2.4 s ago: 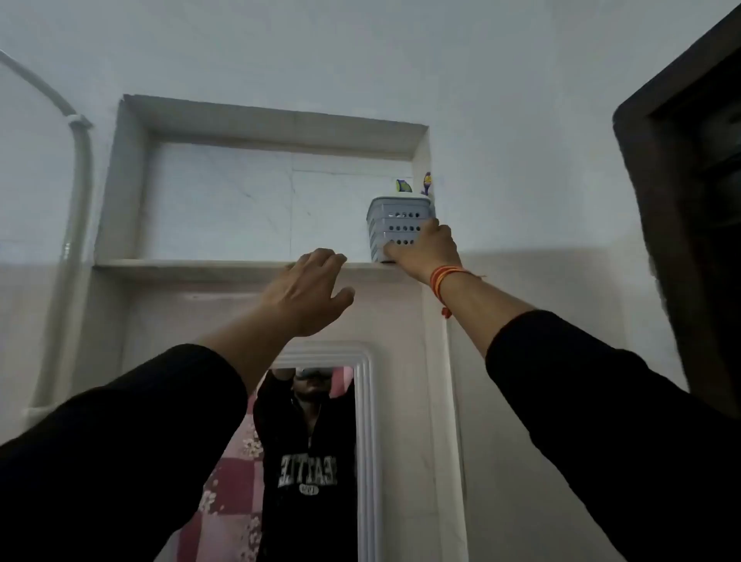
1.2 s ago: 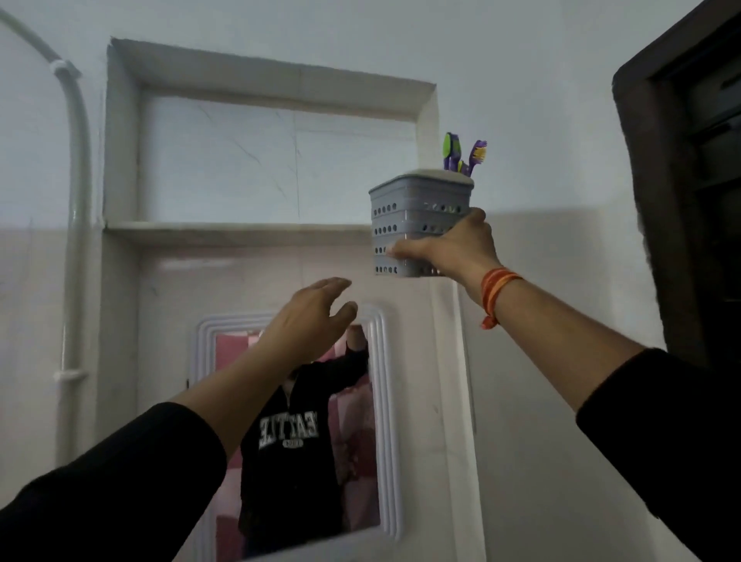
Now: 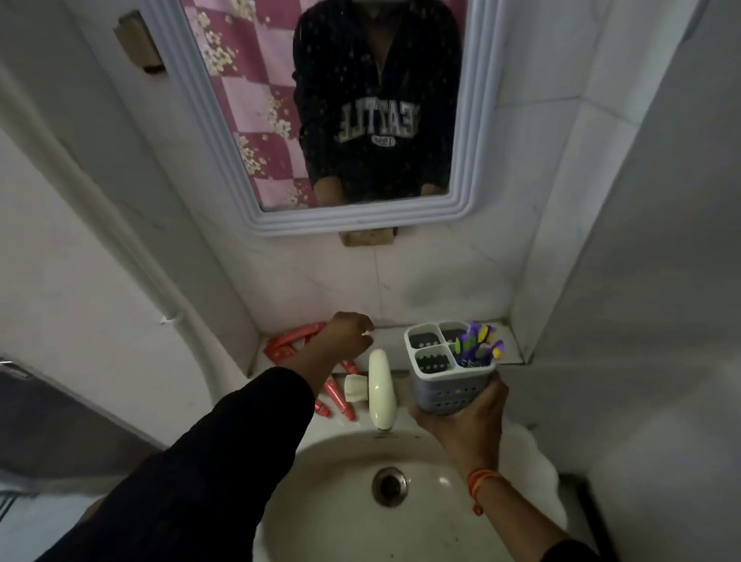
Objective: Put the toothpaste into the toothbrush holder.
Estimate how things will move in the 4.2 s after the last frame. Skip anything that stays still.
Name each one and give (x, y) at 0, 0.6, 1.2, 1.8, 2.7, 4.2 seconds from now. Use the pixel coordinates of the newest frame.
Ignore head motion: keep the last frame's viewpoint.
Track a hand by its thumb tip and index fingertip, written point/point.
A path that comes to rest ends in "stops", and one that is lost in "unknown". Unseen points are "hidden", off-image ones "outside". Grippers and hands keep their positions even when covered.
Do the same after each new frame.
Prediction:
gray perforated toothbrush holder with toothbrushes: (449, 369) (444, 385) (439, 379) (436, 390) (438, 382) (441, 395)
small red toothpaste tube: (350, 367) (357, 365) (411, 315) (431, 360) (447, 357) hidden
red toothpaste tube with white cap: hidden (348, 330) (348, 330) (352, 333) (357, 337) (453, 358)
left hand: (368, 340)/(368, 329) (350, 362)/(354, 354) (411, 325)/(431, 303) (447, 355)/(438, 359) (350, 334)/(349, 331) (457, 333)/(454, 320)
right hand: (409, 418)/(481, 369) (408, 430)/(452, 395) (401, 420)/(460, 378) stops

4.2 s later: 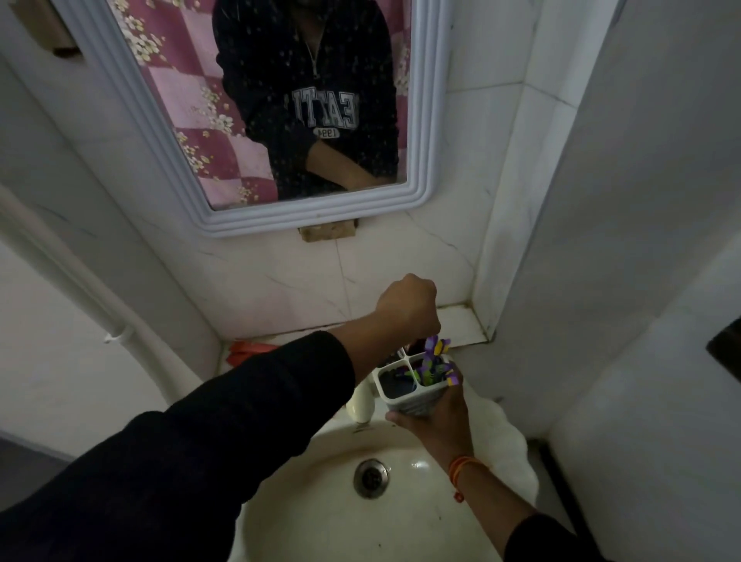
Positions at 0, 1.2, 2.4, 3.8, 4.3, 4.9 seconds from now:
red toothpaste tube: (252, 349) (235, 348) (384, 352) (387, 351) (380, 355) (386, 352)
slim red toothpaste tube: (310, 396) (310, 396) (310, 396) (336, 300) (388, 344) (396, 382)
left hand: (425, 320)/(421, 307) (285, 355)/(286, 345) (391, 338)/(384, 342) (342, 289)/(339, 283) (389, 331)/(385, 326) (303, 356)/(313, 346)

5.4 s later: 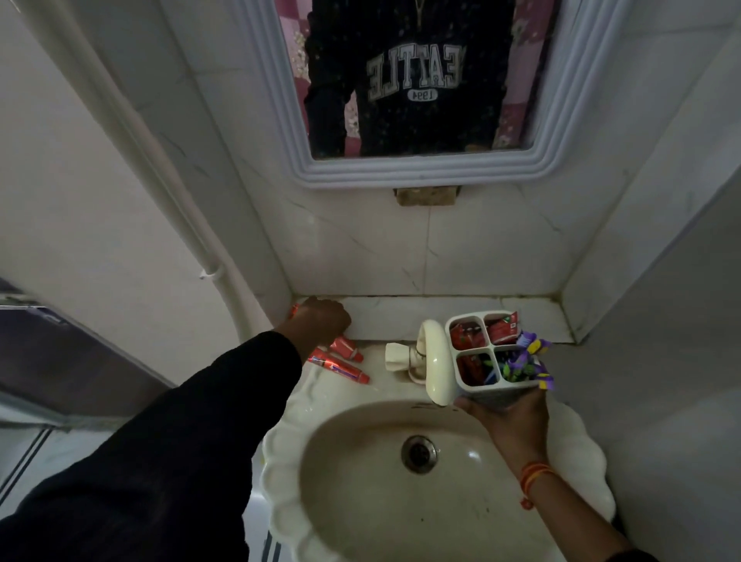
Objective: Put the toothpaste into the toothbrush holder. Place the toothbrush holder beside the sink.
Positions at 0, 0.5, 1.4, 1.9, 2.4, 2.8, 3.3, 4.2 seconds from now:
gray perforated toothbrush holder with toothbrushes: (493, 358) (493, 358) (487, 359) (489, 358) (490, 358) (488, 359) (487, 359) (542, 301)
red toothpaste tube with white cap: (502, 329) (505, 330) (501, 329) (502, 330) (503, 329) (502, 329) (502, 330) (565, 271)
red toothpaste tube: (467, 335) (467, 334) (464, 336) (465, 334) (466, 334) (461, 335) (466, 333) (529, 267)
wide red toothpaste tube: (339, 344) (405, 281) (477, 369) (476, 368) (477, 369) (478, 370) (481, 369) (541, 290)
thin red toothpaste tube with purple label: (338, 366) (338, 366) (338, 366) (351, 372) (386, 326) (490, 311) (458, 354) (520, 279)
left hand: (331, 335)/(331, 329) (409, 272)/(417, 243) (484, 319)/(469, 322) (333, 376)/(341, 357) (395, 332)/(378, 320) (484, 288)/(483, 270) (480, 294)/(458, 314) (525, 242)/(520, 277)
right hand: (453, 404)/(496, 367) (455, 405)/(508, 363) (467, 407)/(512, 360) (463, 405)/(509, 362) (463, 406)/(509, 361) (463, 406)/(510, 361) (466, 404)/(510, 359) (540, 332)/(576, 304)

